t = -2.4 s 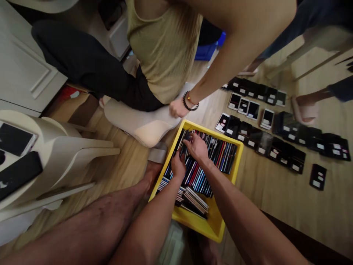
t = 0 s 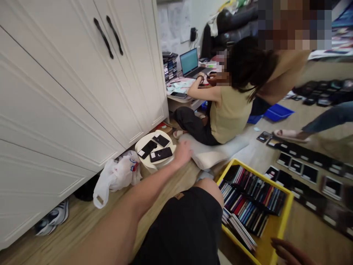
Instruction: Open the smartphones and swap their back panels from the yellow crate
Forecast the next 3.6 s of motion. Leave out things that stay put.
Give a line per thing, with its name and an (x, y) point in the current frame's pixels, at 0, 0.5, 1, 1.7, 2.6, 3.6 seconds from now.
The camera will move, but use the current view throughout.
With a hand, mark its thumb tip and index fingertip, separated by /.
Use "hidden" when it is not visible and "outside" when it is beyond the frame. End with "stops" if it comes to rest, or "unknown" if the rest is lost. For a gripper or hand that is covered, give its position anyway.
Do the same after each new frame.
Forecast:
black smartphone with white sticker: (161, 155) (161, 155) (163, 157) (214, 209) outside outside
left hand: (195, 147)/(193, 143) (159, 161)/(159, 154) (160, 163)/(159, 156) (201, 200)/(221, 204) unknown

